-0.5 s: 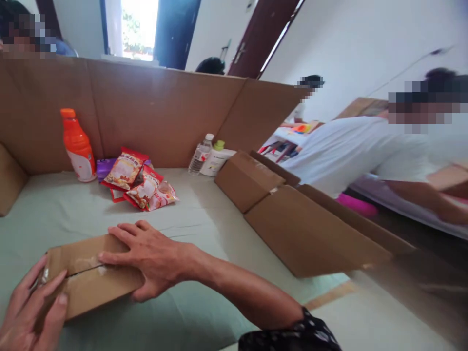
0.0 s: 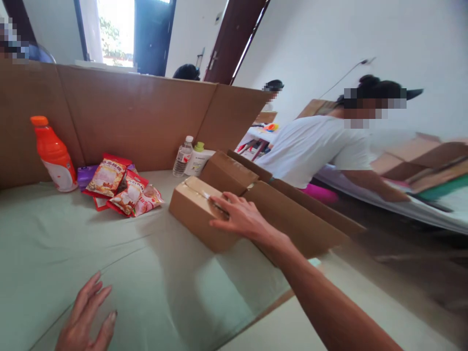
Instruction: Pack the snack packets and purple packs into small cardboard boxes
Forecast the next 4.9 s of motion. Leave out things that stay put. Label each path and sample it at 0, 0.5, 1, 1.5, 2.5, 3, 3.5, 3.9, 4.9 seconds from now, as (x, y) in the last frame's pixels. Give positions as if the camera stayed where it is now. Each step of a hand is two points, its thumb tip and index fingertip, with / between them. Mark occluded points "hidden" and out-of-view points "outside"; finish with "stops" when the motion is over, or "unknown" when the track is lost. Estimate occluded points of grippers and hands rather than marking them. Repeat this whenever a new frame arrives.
small cardboard box: (205, 213) (197, 186) (160, 205) stops
small cardboard box: outside outside outside outside (101, 300) (95, 309) (60, 323) (84, 322) (82, 317)
red snack packet: (129, 194) (129, 194) (129, 194) (129, 194) (129, 194) (129, 194) (128, 151) (78, 280) (98, 300)
left hand: (107, 312)/(110, 291) (92, 325)/(98, 306) outside outside outside outside/(10, 322) outside outside/(32, 323) unknown
right hand: (210, 220)/(207, 199) (207, 181)/(216, 178) (141, 273)/(136, 260) (139, 270)/(134, 259) (134, 242)/(127, 243) (137, 202)/(124, 198) (121, 171)/(134, 168) (86, 292)/(106, 292) (138, 199)/(140, 194)

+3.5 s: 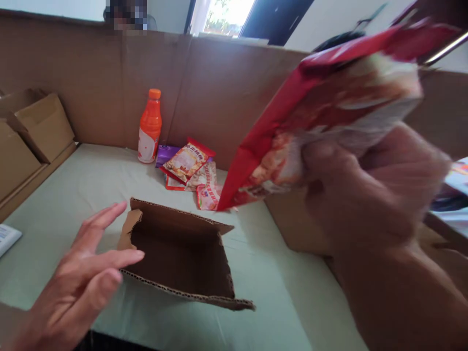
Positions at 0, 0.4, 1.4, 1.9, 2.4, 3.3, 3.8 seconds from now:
small cardboard box: (181, 255) (181, 263) (180, 259) (180, 258) (176, 258) (171, 246) (171, 255)
red snack packet: (322, 122) (173, 229) (165, 251) (165, 251) (165, 251) (165, 251) hidden
small pink snack packet: (210, 198) (210, 198) (213, 194) (286, 170) (158, 272) hidden hidden
left hand: (109, 266)/(138, 253) (128, 251)/(133, 240) unknown
right hand: (305, 144)/(305, 146) (182, 242)/(197, 252) (209, 184)/(211, 181) (280, 179)/(291, 188) (180, 269)/(175, 276) (208, 278)/(225, 225) (219, 317)/(206, 241)

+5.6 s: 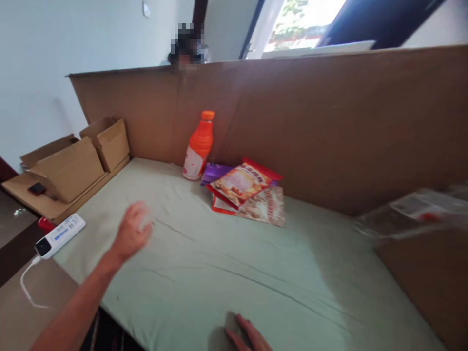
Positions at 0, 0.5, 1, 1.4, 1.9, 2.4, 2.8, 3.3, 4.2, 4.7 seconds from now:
small cardboard box: (67, 169) (71, 173) (222, 265) (210, 255) (212, 261) (233, 253) (235, 279) (233, 276) (221, 253) (221, 257)
red snack packet: (243, 182) (243, 182) (243, 182) (243, 182) (283, 171) outside (291, 231) (239, 254) (215, 249) (215, 249)
left hand: (148, 224)/(151, 212) (65, 172)/(70, 170) (174, 262)/(192, 276) (146, 246)/(143, 215) (174, 286)/(166, 230) (189, 285)/(207, 245) (221, 299)/(203, 266) (199, 280)/(194, 267) (160, 269)/(167, 243) (167, 252)/(165, 230)

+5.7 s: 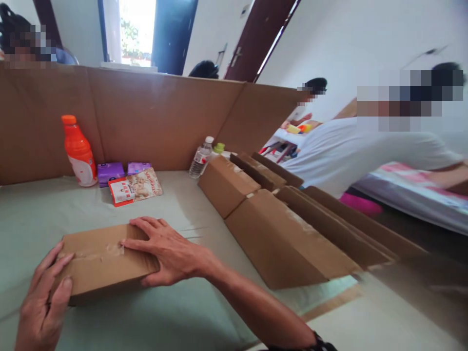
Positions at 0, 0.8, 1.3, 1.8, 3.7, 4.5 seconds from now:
small cardboard box: (108, 261) (202, 190) (202, 195) stops
small cardboard box: outside outside outside outside (96, 273) (96, 273)
beige and orange nut packet: (136, 186) (136, 186) (136, 186) (136, 186) (136, 193) (41, 219)
left hand: (67, 281)/(72, 259) (144, 271)/(149, 252) outside outside unknown
right hand: (142, 287)/(119, 244) (209, 194)/(220, 182) (153, 256)/(151, 248) unknown

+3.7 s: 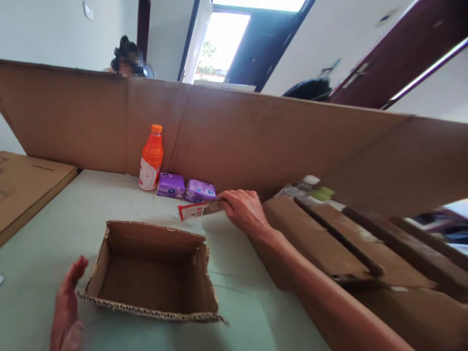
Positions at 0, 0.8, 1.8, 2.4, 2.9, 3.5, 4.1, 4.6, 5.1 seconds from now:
small cardboard box: (150, 273) (150, 273) (150, 273) (150, 273) (150, 273) (160, 277) (154, 270) (144, 263) outside
beige and orange nut packet: (203, 209) (228, 244) (160, 268) (158, 288) (140, 280) stops
right hand: (221, 200)/(217, 201) (348, 154)/(370, 115) (191, 273)/(200, 285) (189, 271)/(186, 283) outside/(218, 289) (202, 289)/(211, 241) (187, 304)/(181, 258) (178, 308)/(155, 250) outside

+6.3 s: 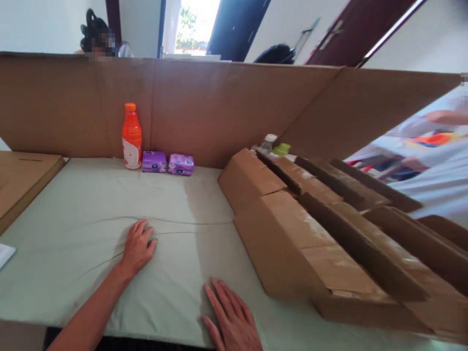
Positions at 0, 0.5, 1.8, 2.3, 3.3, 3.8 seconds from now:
small cardboard box: (303, 249) (303, 249) (303, 249) (296, 226) (321, 258) (321, 258)
beige and orange nut packet: (125, 228) (125, 228) (125, 228) (125, 228) (452, 294) (203, 269)
left hand: (155, 239)/(159, 230) (159, 245)/(159, 231) (154, 265)/(153, 243) (304, 270)/(355, 262) (234, 230)/(219, 184) (173, 231)/(166, 233)
right hand: (209, 308)/(204, 280) (210, 312)/(204, 283) (379, 310)/(374, 281) (378, 285)/(326, 256) outside/(447, 236) (216, 233)/(218, 246)

